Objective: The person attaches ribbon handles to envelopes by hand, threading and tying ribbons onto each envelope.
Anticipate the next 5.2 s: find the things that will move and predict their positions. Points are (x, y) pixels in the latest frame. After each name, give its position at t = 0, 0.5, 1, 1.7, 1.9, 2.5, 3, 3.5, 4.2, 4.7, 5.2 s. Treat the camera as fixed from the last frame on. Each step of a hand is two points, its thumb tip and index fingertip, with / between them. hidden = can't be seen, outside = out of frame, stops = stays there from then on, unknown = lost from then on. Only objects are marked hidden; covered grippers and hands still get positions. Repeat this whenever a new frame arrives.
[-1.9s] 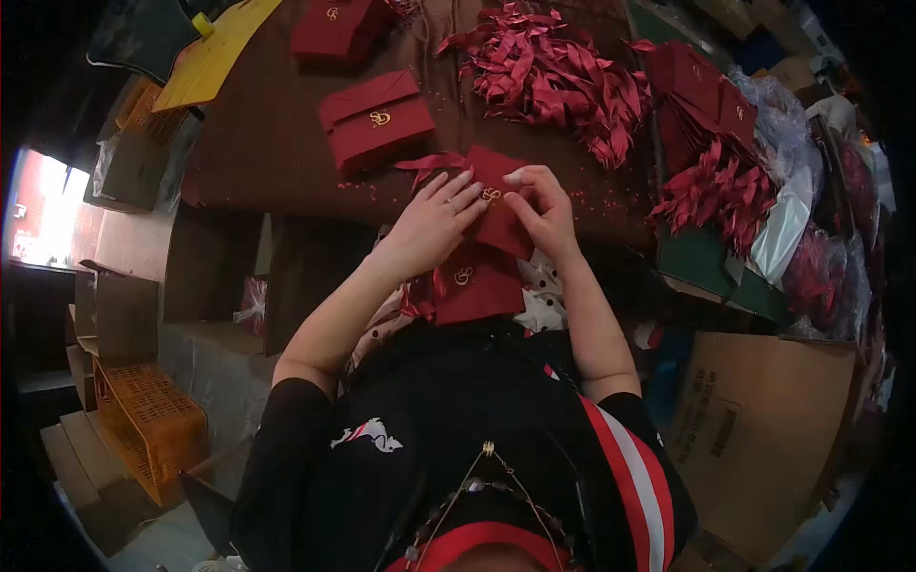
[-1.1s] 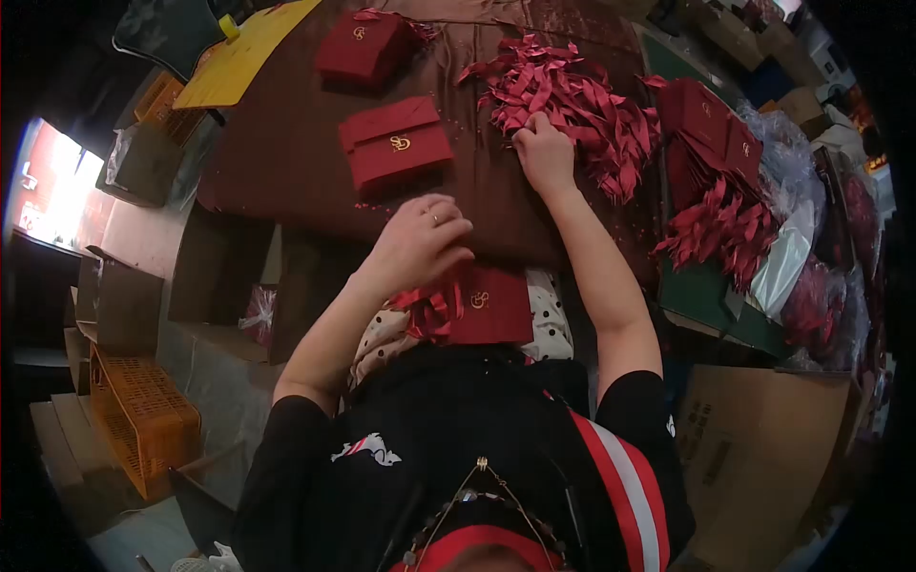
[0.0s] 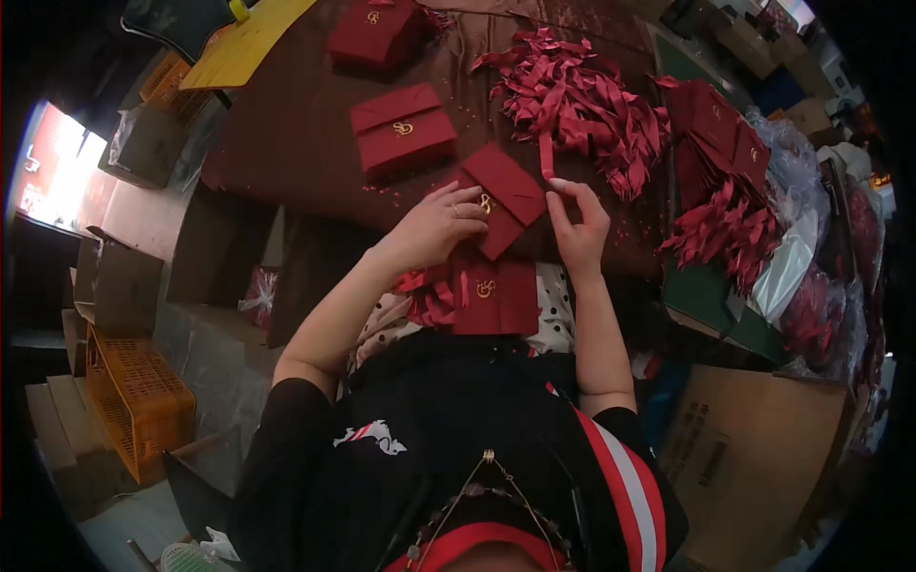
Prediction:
red paper envelope with gold logo: (487, 202) (490, 207) (498, 215) (500, 225) (499, 227) (513, 229) (524, 224) (532, 225) (522, 204) stops
red satin ribbon: (547, 156) (536, 168) (526, 166) (519, 168) (519, 167) (508, 170) (464, 192) (475, 190) (513, 169) stops
left hand: (462, 238)/(481, 229) (474, 216)/(434, 187) (478, 212)/(471, 188) (484, 211)/(481, 190) (483, 212)/(482, 191) (481, 201)/(489, 188) (409, 192)/(407, 182) (505, 254)/(504, 223) (494, 215)/(490, 181) (488, 222)/(474, 199) (482, 221)/(474, 199)
right hand: (551, 193)/(554, 183) (527, 211)/(526, 209) (512, 195)/(517, 190) (498, 208)/(503, 203) (497, 207)/(502, 202) (501, 204)/(506, 196) (509, 204)/(524, 191) (539, 144)/(560, 141) (542, 179)/(541, 175) (503, 205)/(505, 197) (493, 211)/(498, 205)

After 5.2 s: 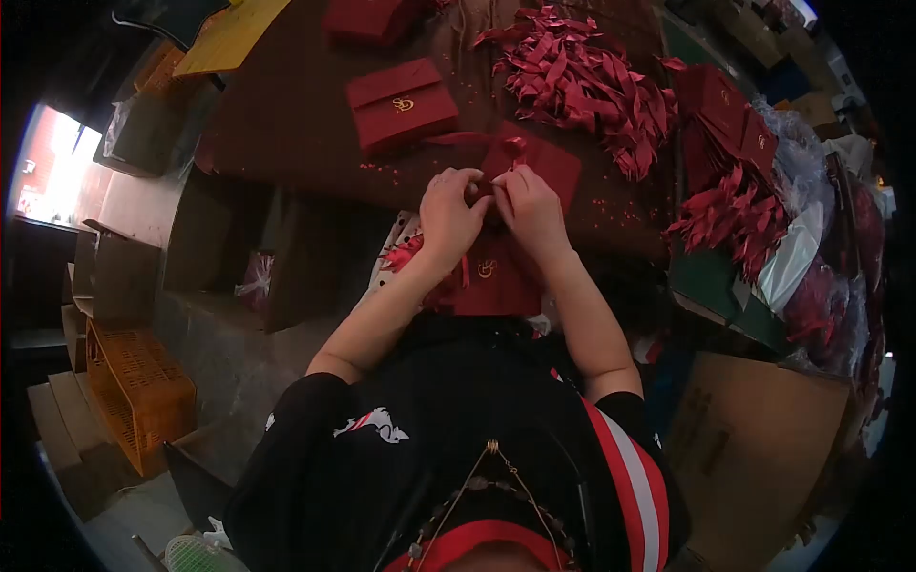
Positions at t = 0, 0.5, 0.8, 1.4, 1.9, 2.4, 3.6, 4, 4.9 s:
red paper envelope with gold logo: (528, 177) (530, 177) (532, 183) (533, 184) (533, 188) (497, 209) (496, 225) (502, 221) (518, 219)
red satin ribbon: (511, 144) (510, 146) (512, 145) (495, 168) (498, 168) hidden hidden hidden hidden
left hand: (485, 199)/(477, 176) (486, 200)/(483, 178) (471, 191)/(481, 174) (405, 183)/(402, 169) (478, 217)/(495, 202) (466, 160)/(467, 152) (476, 202)/(461, 185) (476, 200)/(468, 175) (482, 184)/(489, 171)
right hand: (497, 188)/(502, 182) (497, 187)/(501, 182) (497, 189)/(508, 175) (508, 188)/(524, 171) (531, 118)/(528, 110) (561, 114)/(562, 108) (490, 184)/(495, 178) (488, 191)/(492, 185) (498, 192)/(505, 188)

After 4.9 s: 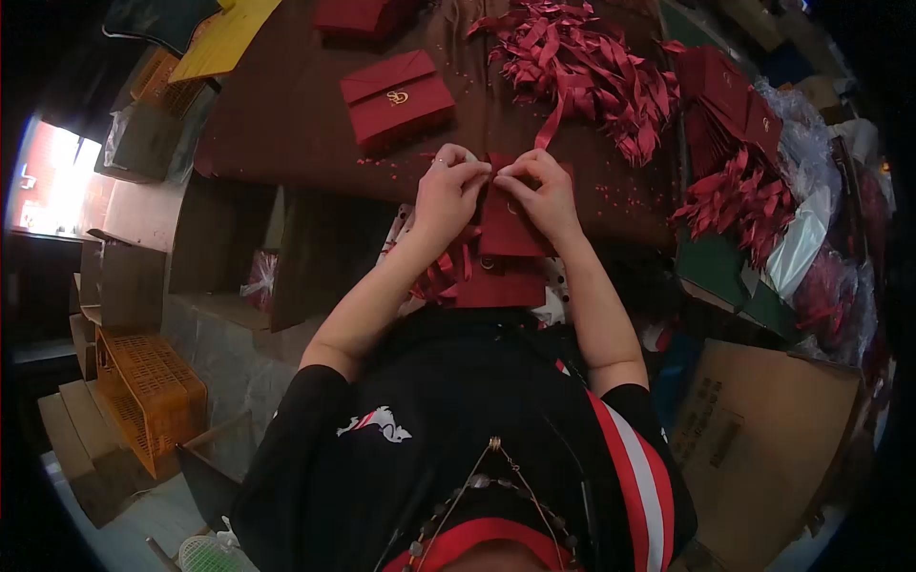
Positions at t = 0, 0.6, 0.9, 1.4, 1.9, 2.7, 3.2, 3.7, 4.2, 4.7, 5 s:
red paper envelope with gold logo: (518, 209) (526, 201) (536, 200) (534, 200) (536, 192) (530, 188) (533, 188) (537, 181) (542, 182) (535, 186) (533, 188)
red satin ribbon: hidden (450, 141) (460, 142) (459, 145) (458, 141) (457, 141) (457, 140) (468, 135) (472, 134) (459, 141) (458, 143)
red satin ribbon: (548, 130) (512, 134) (504, 148) (509, 138) (559, 149) (507, 164) (524, 149) stops
left hand: (480, 174)/(487, 161) (479, 191)/(486, 160) (508, 226)/(505, 191) (509, 225)/(507, 190) (510, 215)/(507, 182) (496, 223)/(476, 203) (503, 222)/(489, 197) (499, 211)/(487, 190) (497, 216)/(496, 194) (484, 214)/(486, 194) (483, 210)/(492, 192)
right hand: (496, 182)/(504, 178) (517, 160)/(527, 150) (591, 143)/(596, 135) (560, 148)/(569, 141) (618, 144)/(615, 139) (506, 192)/(509, 184) (511, 190)/(515, 182) (517, 194)/(523, 188) (507, 203)/(511, 196) (508, 202)/(516, 185) (504, 207)/(517, 194)

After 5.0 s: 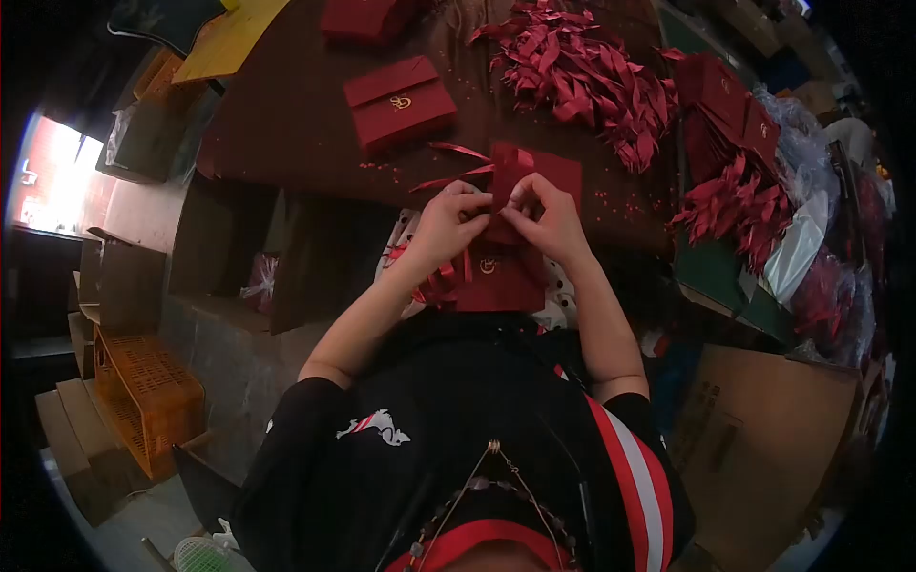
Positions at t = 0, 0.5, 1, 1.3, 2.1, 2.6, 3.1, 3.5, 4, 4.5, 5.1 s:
red paper envelope with gold logo: (534, 193) (537, 196) (534, 196) (497, 262) (492, 278) stops
red paper envelope with gold logo: (399, 102) (399, 102) (399, 102) (399, 102) (422, 119) (488, 183) (494, 187) (500, 195) (502, 197) (511, 204) (524, 208)
red satin ribbon: (521, 160) (519, 167) (499, 184) (463, 253) (459, 263) stops
red satin ribbon: hidden hidden hidden hidden hidden (576, 127) (563, 149) (567, 148) (556, 144) (558, 147) (569, 149)
left hand: (483, 215)/(493, 198) (483, 209)/(487, 200) (397, 206)/(398, 194) (411, 178)/(408, 143) (353, 138)/(362, 119) (451, 173)/(441, 153) (476, 176)/(453, 150) (479, 188)/(468, 167) (483, 188)/(476, 162) (496, 204)/(486, 170) (485, 184)/(486, 173)
right hand: (505, 212)/(517, 199) (518, 193)/(528, 186) (523, 187)/(535, 154) (483, 258)/(486, 216) (553, 137)/(552, 120) (566, 153)/(570, 152) (506, 172)/(508, 163) (503, 167)/(508, 163) (496, 178)/(500, 171) (503, 180)/(506, 172) (505, 184)/(512, 178)

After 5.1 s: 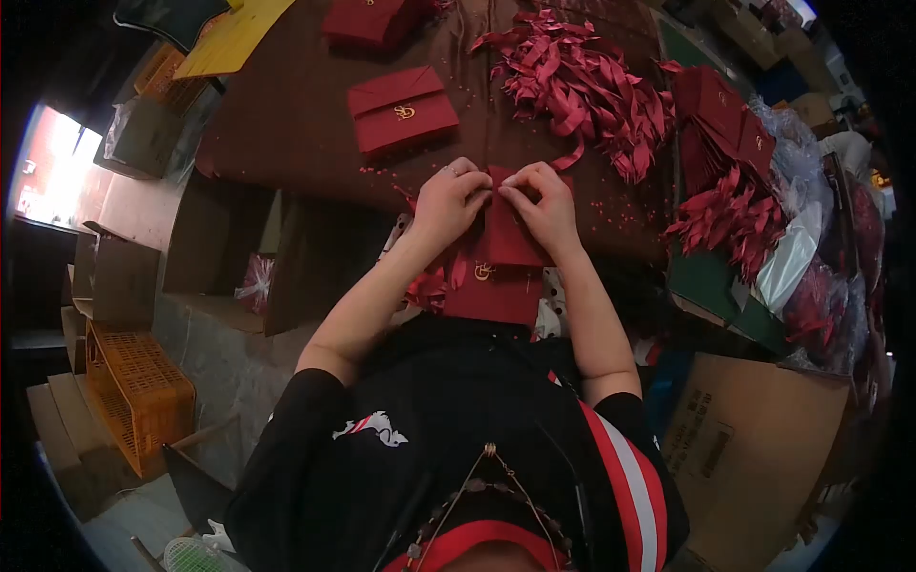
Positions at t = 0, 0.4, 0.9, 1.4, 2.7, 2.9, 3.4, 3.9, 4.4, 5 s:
red paper envelope with gold logo: (521, 216) (522, 217) (528, 216) (528, 216) (528, 197) (532, 191) (533, 190) (526, 187) (530, 191) (521, 192)
red satin ribbon: (567, 159) (466, 182) (504, 178) (525, 171) (516, 160) (519, 159) (518, 166) (508, 163) (513, 161) (485, 183)
left hand: (483, 192)/(485, 181) (413, 171)/(407, 169) (502, 243)/(501, 206) (502, 236)/(501, 205) (501, 223)/(491, 188) (492, 218)/(485, 187) (484, 215)/(477, 194) (487, 222)/(486, 199) (479, 209)/(482, 196) (395, 202)/(394, 182)
right hand: (503, 192)/(510, 186) (502, 196)/(517, 179) (557, 150)/(573, 160) (575, 141)/(574, 139) (515, 195)/(517, 190) (511, 200)/(515, 195) (502, 214)/(507, 206) (497, 215)/(504, 208) (499, 211)/(503, 202) (514, 192)/(519, 191)

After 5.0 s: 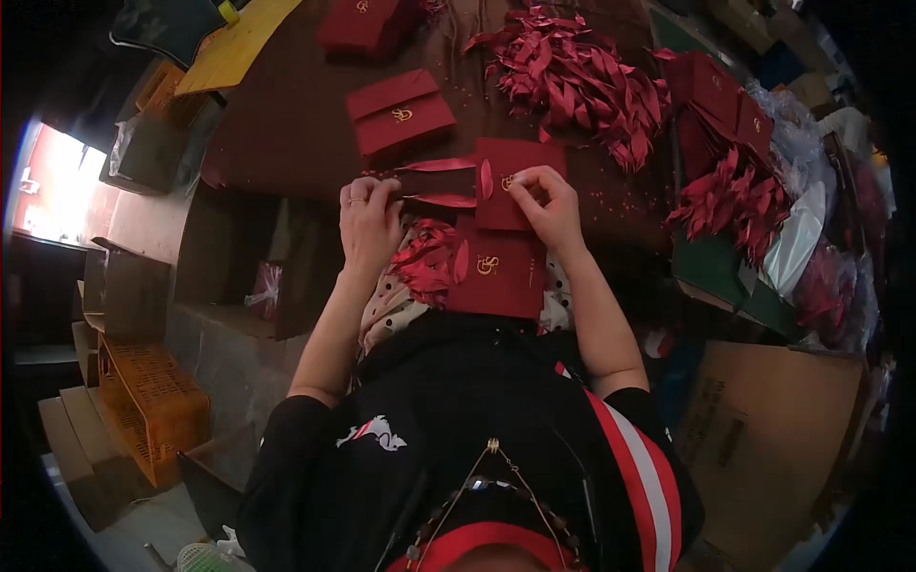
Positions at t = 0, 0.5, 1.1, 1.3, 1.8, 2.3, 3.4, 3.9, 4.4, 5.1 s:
red paper envelope with gold logo: (520, 184) (523, 181) (496, 209) (498, 207) (502, 215) (497, 217) (497, 223) (505, 225) (517, 229) (512, 220)
red satin ribbon: hidden (555, 137) (585, 129) (568, 133) (524, 153) (527, 146) (530, 153) (530, 152) (536, 149) (499, 167)
left hand: (397, 202)/(395, 183) (480, 225)/(494, 204) (466, 153)/(465, 147) (465, 155)/(457, 142) (490, 212)/(454, 172) (479, 208)/(459, 180) (482, 211)/(474, 181) (489, 217)/(486, 183) (480, 192)/(484, 179) (418, 175)/(409, 143)
right hand: (513, 186)/(518, 184) (566, 156)/(572, 140) (598, 151)/(606, 147) (596, 166)/(606, 159) (548, 175)/(537, 158) (521, 184)/(508, 169) (498, 200)/(501, 192) (497, 200)/(503, 190) (497, 202)/(509, 193) (512, 198)/(530, 179)

